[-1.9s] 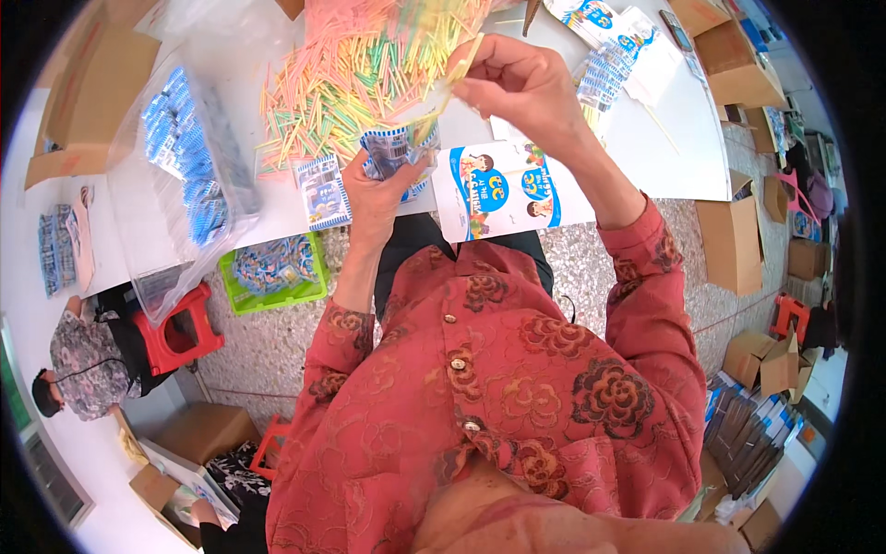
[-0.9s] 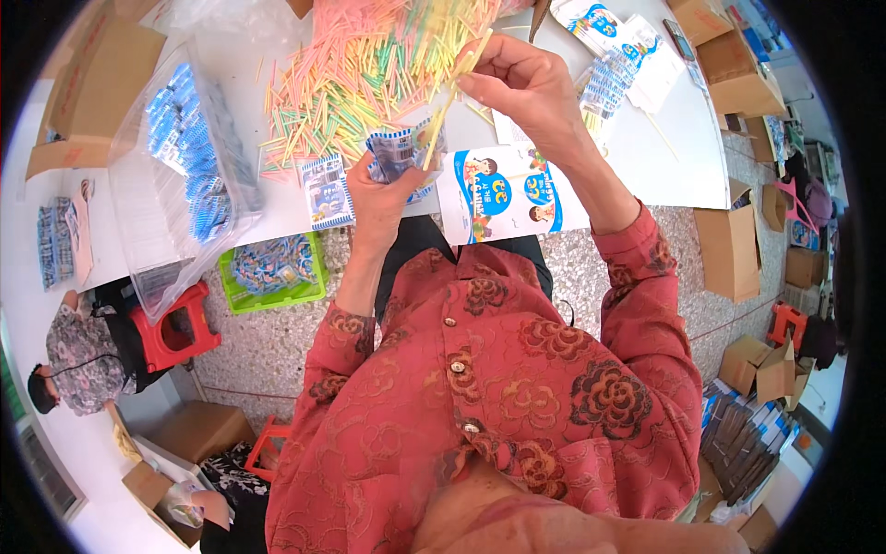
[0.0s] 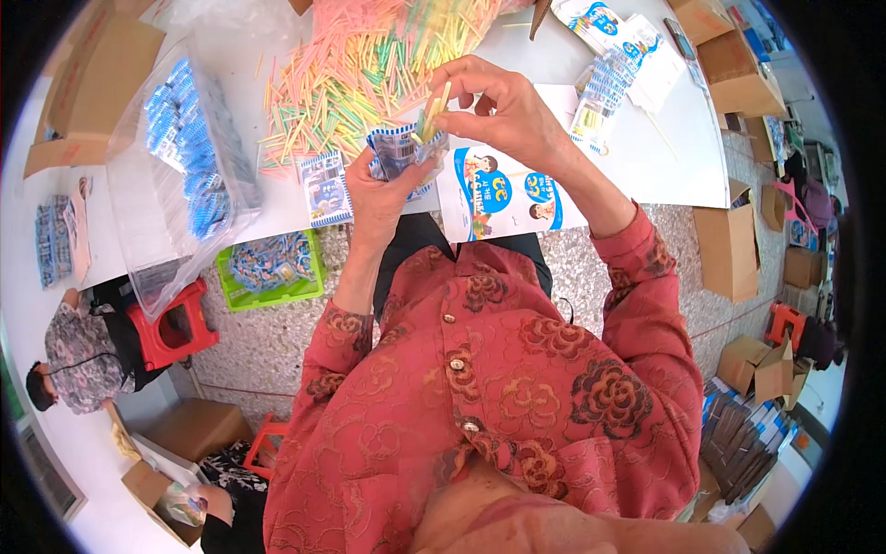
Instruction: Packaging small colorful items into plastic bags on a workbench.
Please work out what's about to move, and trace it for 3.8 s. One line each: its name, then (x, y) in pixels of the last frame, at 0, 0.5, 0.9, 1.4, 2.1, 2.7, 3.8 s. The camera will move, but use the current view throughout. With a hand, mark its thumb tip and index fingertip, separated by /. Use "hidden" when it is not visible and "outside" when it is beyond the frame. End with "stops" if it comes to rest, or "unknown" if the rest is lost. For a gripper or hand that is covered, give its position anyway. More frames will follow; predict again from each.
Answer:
stack of blue-striped plastic bags: (390, 150) (388, 149) (389, 149) (382, 149) (410, 159) (408, 154) (416, 170)
small blue-striped plastic bag: (428, 144) (431, 142) (438, 162) (440, 142) (467, 116) (563, 105) (584, 119)
bunch of colorful sticks: (433, 114) (435, 127) (443, 170) (448, 152) (474, 128) (560, 114) (584, 124)
left hand: (426, 163)/(416, 145) (432, 166)/(420, 139) (431, 173)/(419, 145) (423, 161)/(407, 132) (434, 173)/(427, 146) (433, 171)/(420, 146) (437, 180)/(431, 160)
right hand: (443, 120)/(440, 106) (444, 110)/(423, 95) (427, 112)/(415, 103) (463, 118)/(462, 126) (488, 94)/(482, 99) (560, 104)/(557, 97) (458, 151)/(462, 141)

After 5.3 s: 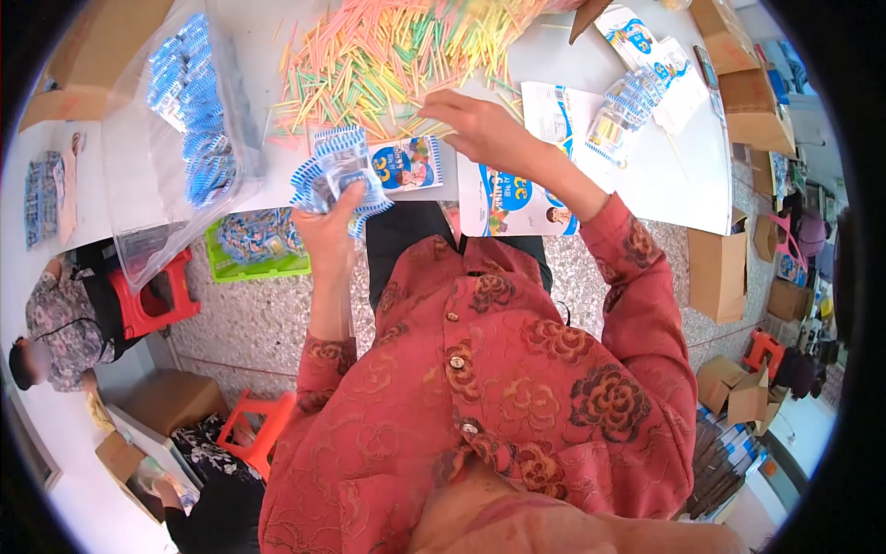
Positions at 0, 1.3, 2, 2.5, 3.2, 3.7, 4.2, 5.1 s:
stack of blue-striped plastic bags: (332, 181) (366, 177) (377, 160) (391, 143) (408, 134) (409, 131) (399, 129) (355, 127)
small blue-striped plastic bag: (347, 173) (385, 169) (395, 153) (420, 136) (441, 132) (442, 130) (434, 124) (388, 117)
bunch of colorful sticks: hidden (393, 104) (452, 101) (482, 65) (489, 94) (466, 92) (446, 108) hidden
left hand: (361, 186)/(341, 163) (387, 185)/(375, 166) (390, 169)/(383, 156) (416, 154)/(407, 139) (441, 151)/(432, 132) (444, 145)/(435, 129) (437, 139)/(426, 124) (394, 131)/(375, 105)
right hand: (447, 131)/(426, 107) (413, 123)/(403, 115) (451, 104)/(460, 101) (475, 74)/(469, 72) (478, 115)/(472, 104) (457, 112)/(447, 95) (461, 61)/(424, 76) (458, 111)/(445, 87)

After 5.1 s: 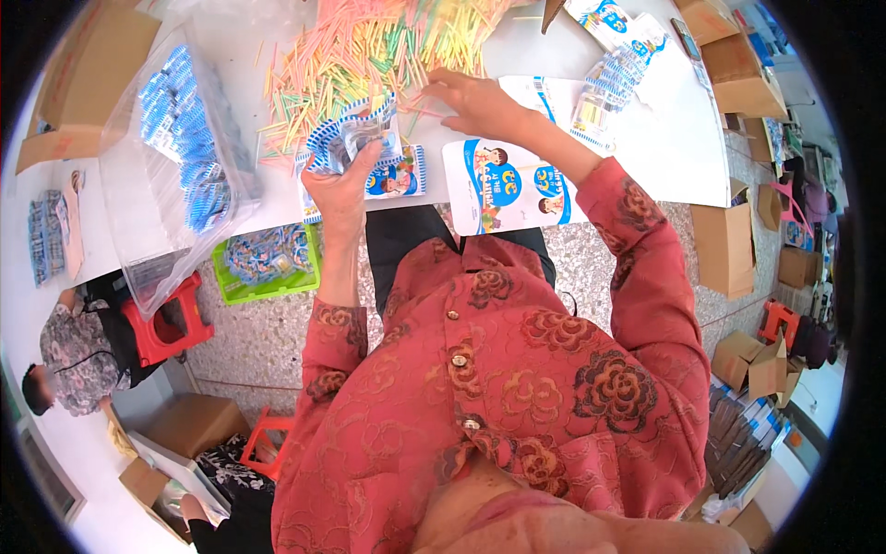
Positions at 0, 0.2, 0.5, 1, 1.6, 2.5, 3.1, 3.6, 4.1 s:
stack of blue-striped plastic bags: (339, 141) (339, 141) (344, 145) (371, 138) (384, 137) (384, 134) (363, 130) (367, 127) (391, 129)
small blue-striped plastic bag: (370, 129) (371, 129) (377, 135) (403, 127) (417, 129) (424, 129) (411, 120) (519, 82) (588, 115)
few pink sticks: hidden hidden (403, 97) (449, 23) (449, 91) (422, 100) hidden hidden hidden
left hand: (377, 142)/(356, 119) (377, 144)/(357, 120) (380, 148)/(362, 126) (402, 144)/(390, 125) (419, 142)/(408, 124) (421, 144)/(412, 126) (412, 137)/(398, 112) (387, 129)/(379, 113) (409, 134)/(403, 119)
right hand: (442, 114)/(426, 92) (427, 105)/(418, 102) (426, 114)/(420, 113) (446, 36)/(446, 33) (433, 98)/(426, 91) (412, 97)/(399, 89) (444, 94)/(436, 94) (547, 75)/(541, 72) (603, 105)/(605, 100)

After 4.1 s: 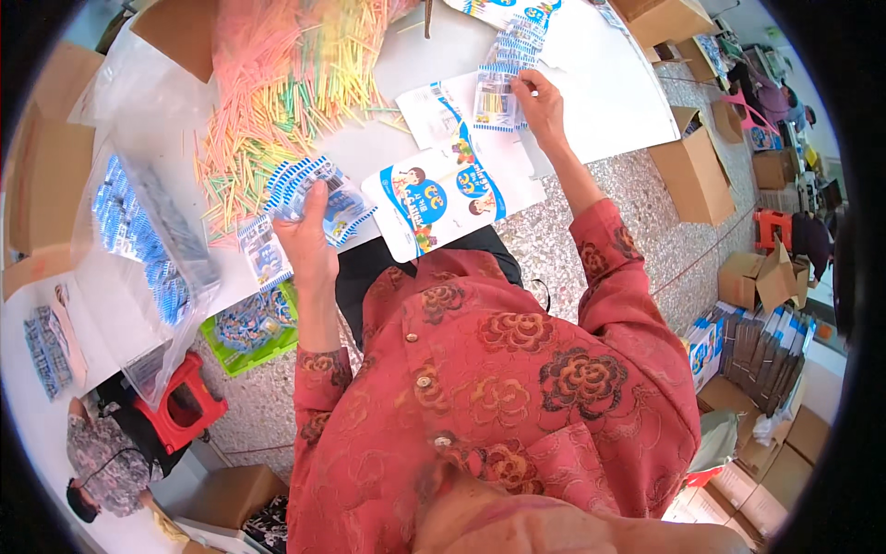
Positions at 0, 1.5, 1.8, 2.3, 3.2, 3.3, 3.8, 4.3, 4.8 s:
stack of blue-striped plastic bags: (300, 188) (303, 213) (300, 227) (260, 260) (260, 262) (260, 262) (269, 264) (278, 254) (289, 238)
small blue-striped plastic bag: hidden (328, 204) (332, 217) (281, 247) (284, 250) (284, 250) (292, 251) (305, 241) (315, 227)
bunch of yellow sticks: hidden hidden hidden hidden hidden hidden hidden (324, 146) (340, 116)
left hand: (317, 187)/(308, 175) (338, 213)/(319, 197) (334, 226)/(315, 211) (290, 250)/(262, 237) (291, 252)/(265, 240) (292, 252)/(265, 241) (301, 254)/(272, 241) (312, 246)/(281, 232) (322, 232)/(301, 219)
right hand: (510, 84)/(511, 78) (347, 194)/(330, 173) (343, 189)/(333, 177) (290, 155)/(294, 139) (283, 152)/(278, 145) (284, 152)/(278, 143) (295, 149)/(291, 141) (320, 158)/(322, 148) (331, 128)/(338, 118)

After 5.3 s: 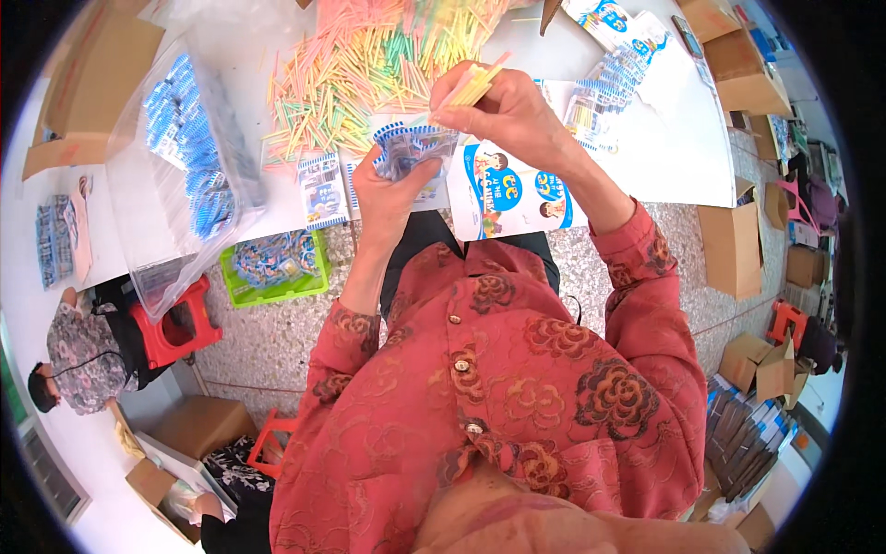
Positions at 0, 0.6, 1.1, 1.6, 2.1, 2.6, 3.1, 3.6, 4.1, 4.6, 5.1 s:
stack of blue-striped plastic bags: (401, 150) (410, 147) (401, 129) (394, 119) (376, 113) (376, 111) (385, 125) (428, 145) (443, 157) (423, 167) (408, 169)
small blue-striped plastic bag: (432, 144) (439, 148) (436, 133) (429, 124) (415, 106) (444, 110) (586, 115) stops
small blue-striped plastic bag: hidden hidden hidden hidden hidden hidden hidden hidden (475, 165) (457, 169) (443, 172)
bunch of yellow sticks: (473, 86) (457, 101) (445, 98) (424, 98) (416, 106) (447, 120) (587, 120) (589, 131) stops
left hand: (434, 162)/(422, 143) (439, 163)/(430, 143) (440, 147)/(428, 124) (438, 134)/(423, 111) (421, 119)/(409, 97) (397, 113)/(396, 97) (400, 129)/(402, 114) (443, 154)/(439, 137) (468, 171)/(461, 149) (451, 184)/(445, 165) (438, 180)/(426, 163)
right hand: (441, 117)/(436, 110) (446, 124)/(446, 118) (435, 103)/(429, 100) (427, 91)/(399, 79) (447, 85)/(431, 60) (469, 86)/(466, 83) (607, 99)/(606, 97) (595, 111)/(607, 98) (485, 160)/(484, 153) (475, 168)/(471, 146) (472, 175)/(461, 164)

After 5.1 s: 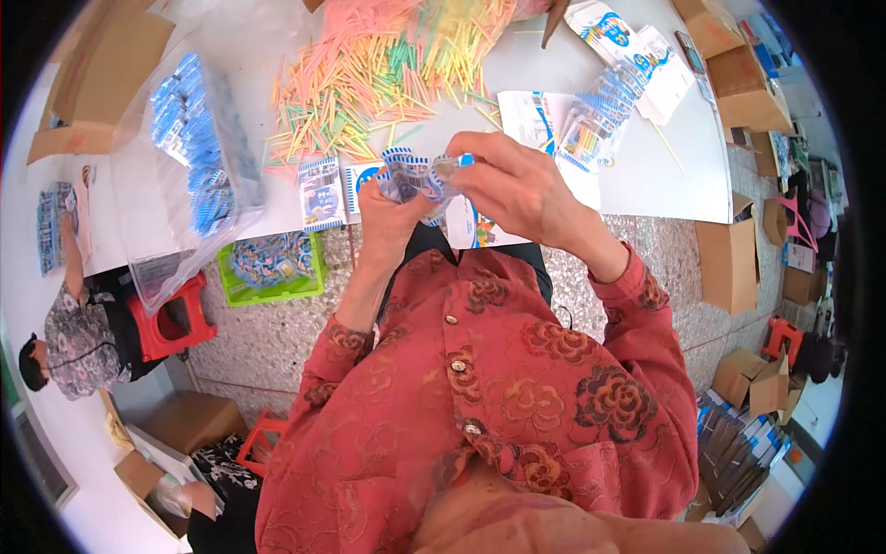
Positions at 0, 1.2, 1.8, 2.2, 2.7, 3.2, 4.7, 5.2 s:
stack of blue-striped plastic bags: (406, 177) (338, 202) (341, 198) (337, 204) (345, 203) (348, 203) (389, 149) (386, 146)
small blue-striped plastic bag: (439, 181) (373, 194) (374, 191) (372, 195) (379, 196) (383, 197) (422, 150) (422, 142)
bunch of pink and yellow sticks: hidden hidden hidden hidden (391, 105) (386, 119) (441, 103) (444, 91)
left hand: (435, 189)/(423, 172) (378, 208)/(362, 191) (382, 206)/(366, 189) (377, 209)/(361, 193) (383, 210)/(369, 193) (389, 210)/(375, 191) (418, 163)/(411, 148) (420, 158)/(409, 150)
right hand: (467, 186)/(456, 174) (416, 92)/(432, 92) (413, 122)/(409, 111) (413, 117)/(398, 103) (414, 109)/(399, 106) (408, 127)/(401, 119) (431, 130)/(430, 121) (434, 116)/(439, 108)

